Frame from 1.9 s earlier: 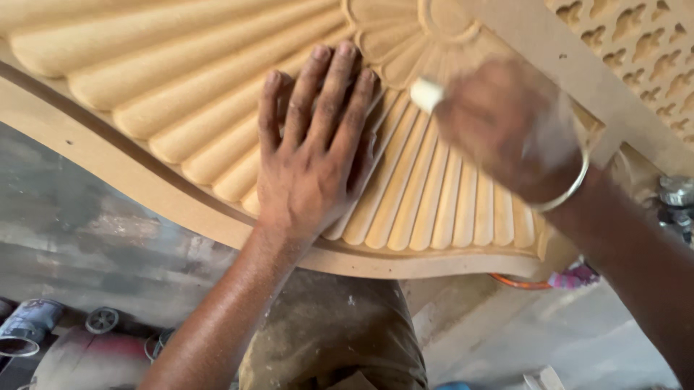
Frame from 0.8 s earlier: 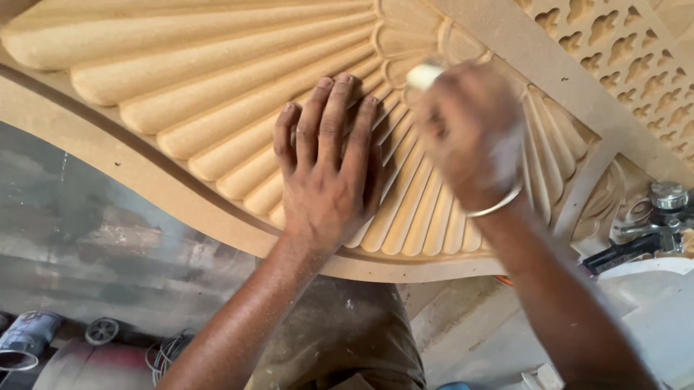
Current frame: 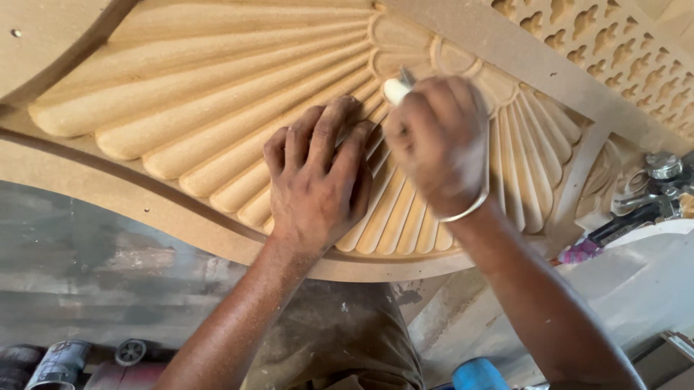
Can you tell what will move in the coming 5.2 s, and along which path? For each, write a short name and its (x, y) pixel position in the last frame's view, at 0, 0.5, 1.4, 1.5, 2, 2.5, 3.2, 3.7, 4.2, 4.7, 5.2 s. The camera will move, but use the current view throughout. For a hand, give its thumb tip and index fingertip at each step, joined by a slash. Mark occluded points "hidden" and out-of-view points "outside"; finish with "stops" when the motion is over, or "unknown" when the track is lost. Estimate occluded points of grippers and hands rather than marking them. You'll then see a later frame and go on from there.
small folded gray sandpaper: (407, 79) (407, 88) (418, 74) (400, 73) (407, 56) (425, 52) (397, 11) (429, 29) (398, 58) (391, 71) (385, 82)
left hand: (361, 161)/(365, 118) (360, 160)/(362, 120) (359, 156)/(360, 116) (359, 158)/(361, 116) (357, 158)/(357, 118) (356, 160)/(354, 115) (356, 158)/(356, 115) (360, 159)/(355, 118) (367, 134)/(336, 68) (363, 127)/(332, 64) (356, 123)/(310, 58)
right hand: (408, 91)/(419, 102) (410, 102)/(422, 106) (410, 88)/(421, 82) (404, 89)/(414, 85) (396, 67)/(407, 67) (404, 58)/(416, 62) (407, 39)/(419, 39) (417, 35)/(425, 31) (396, 71)/(399, 47) (364, 54)/(382, 51) (370, 62)/(382, 57)

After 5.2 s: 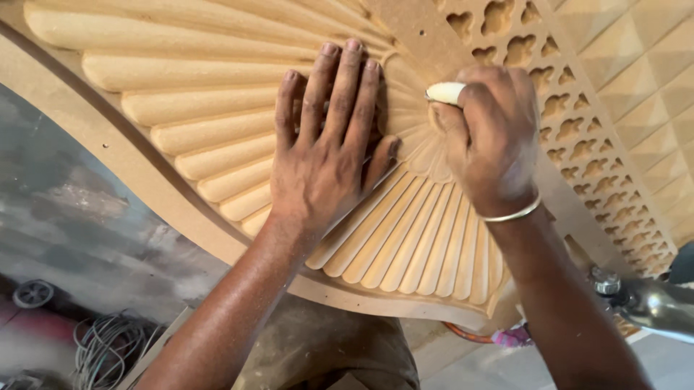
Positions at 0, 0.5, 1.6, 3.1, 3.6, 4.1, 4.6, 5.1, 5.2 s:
small folded gray sandpaper: (432, 99) (379, 64) hidden (460, 87) (488, 140) (512, 184) (424, 220) (425, 202) (425, 199)
metal spray gun with cup: (627, 298) (627, 298) (627, 298) (627, 298) (627, 298) (627, 298) (661, 231) (673, 256) (679, 272)
left hand: (394, 130)/(368, 56) (394, 127)/(361, 51) (382, 121)/(351, 43) (382, 116)/(347, 40) (380, 119)/(348, 49) (520, 230)/(514, 165) (422, 208)/(458, 177) (415, 201)/(469, 166) (413, 206)/(468, 175)
right hand: (422, 77)/(437, 74) (406, 79)/(424, 76) (415, 99)/(439, 97) (441, 85)/(458, 86) (449, 96)/(468, 99) (523, 200)/(539, 186) (617, 240)/(640, 236) (582, 273)/(589, 244) (572, 271)/(580, 251)

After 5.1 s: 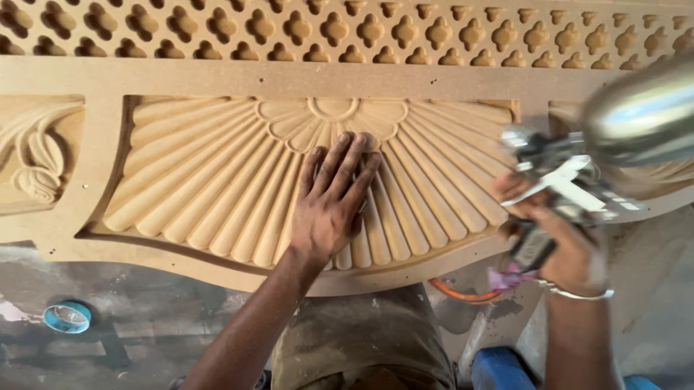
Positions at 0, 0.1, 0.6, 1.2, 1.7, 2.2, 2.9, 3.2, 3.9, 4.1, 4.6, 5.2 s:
small folded gray sandpaper: (352, 196) (349, 192) (335, 172) (318, 163) (244, 157) (253, 131) (264, 222) (216, 222) (368, 189) (403, 173) (429, 126) outside
metal spray gun with cup: (569, 160) (518, 177) (445, 219) (509, 195) (254, 258) (508, 232) (291, 167) (184, 167) (152, 132) stops
left hand: (355, 200)/(377, 154) (355, 204)/(383, 161) (348, 168)/(330, 120) (304, 161)/(265, 108) (197, 169)/(132, 121) (206, 163)/(157, 114) (271, 287)/(263, 274) (222, 316)/(244, 317) (397, 296)/(387, 283) (445, 291)/(427, 292) (437, 215)/(439, 218) outside
right hand: (539, 210)/(532, 179) (495, 212)/(491, 190) (433, 243)/(428, 226) (484, 220)/(486, 187) (289, 273)/(283, 237) (468, 243)/(473, 219) (310, 211)/(311, 173) (210, 229)/(223, 179) (422, 295)/(412, 275) (468, 281)/(449, 265) (479, 224)/(467, 201) outside

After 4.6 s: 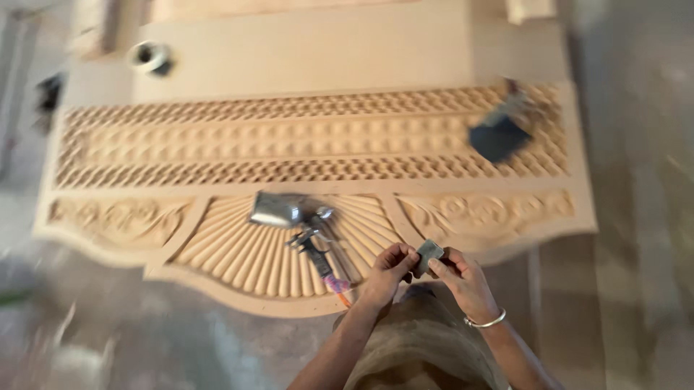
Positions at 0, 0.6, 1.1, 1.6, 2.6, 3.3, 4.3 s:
small folded gray sandpaper: (428, 257) (349, 133) (304, 55) stops
dark square sandpaper piece: (162, 67) (162, 67) (162, 67) outside (388, 141) (381, 158) (343, 179)
left hand: (413, 253)/(415, 257) (255, 186)/(262, 185) (198, 67)/(186, 46) (176, 59)/(168, 44) (366, 183)/(374, 164) (370, 166)/(381, 162) (342, 168)/(352, 160)
right hand: (433, 259)/(428, 252) (350, 148)/(350, 140) (275, 141)/(275, 136) (316, 150)/(317, 147) (378, 171)/(386, 163) (375, 185)/(406, 173) (349, 180)/(350, 156)

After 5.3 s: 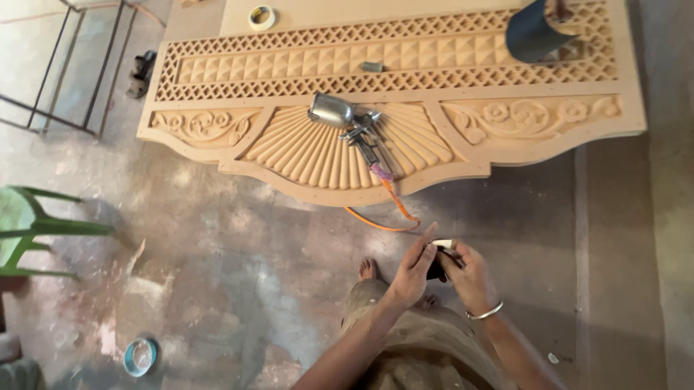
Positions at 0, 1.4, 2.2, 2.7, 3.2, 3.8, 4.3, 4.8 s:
metal spray gun with cup: (356, 120) (374, 183) (492, 177) (376, 190) (354, 142) (415, 204) (321, 143) (302, 144)
dark square sandpaper piece: (437, 263) hidden hidden hidden hidden (367, 216) (327, 254) (334, 233)
left hand: (430, 245)/(435, 225) (363, 227)/(361, 208) (396, 230)/(399, 219) (351, 203)/(352, 189) (323, 203)/(320, 189) (363, 211)/(359, 188) (311, 241)/(325, 243) (315, 223)/(329, 227)
right hand: (439, 251)/(436, 242) (397, 219)/(393, 208) (496, 210)/(496, 200) (389, 217)/(389, 220) (362, 163)/(362, 167) (434, 231)/(430, 227) (338, 160)/(334, 161) (343, 170)/(342, 165)

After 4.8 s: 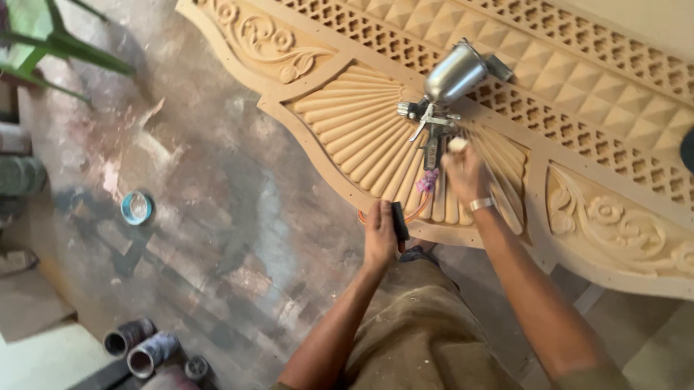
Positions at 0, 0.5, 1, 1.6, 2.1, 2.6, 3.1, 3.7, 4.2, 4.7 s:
dark square sandpaper piece: (399, 222) (433, 264) (459, 311) (514, 320) (506, 295) (508, 257) (565, 257) (553, 249) (543, 241) (517, 235)
left hand: (385, 202)/(396, 213) (427, 257)/(422, 260) (455, 300)/(448, 306) (507, 316)/(499, 318) (505, 298)/(495, 302) (497, 264)/(502, 251) (509, 229)/(519, 217) (500, 217)/(516, 202) (494, 206)/(510, 191) (495, 206)/(511, 190)
right hand: (439, 157)/(440, 151) (445, 264)/(446, 260) (473, 305)/(470, 303) (521, 314)/(521, 321) (507, 303)/(514, 308) (514, 271)/(526, 261) (568, 263)/(567, 256) (534, 246)/(533, 241) (540, 239)/(539, 239) (541, 251)/(544, 246)

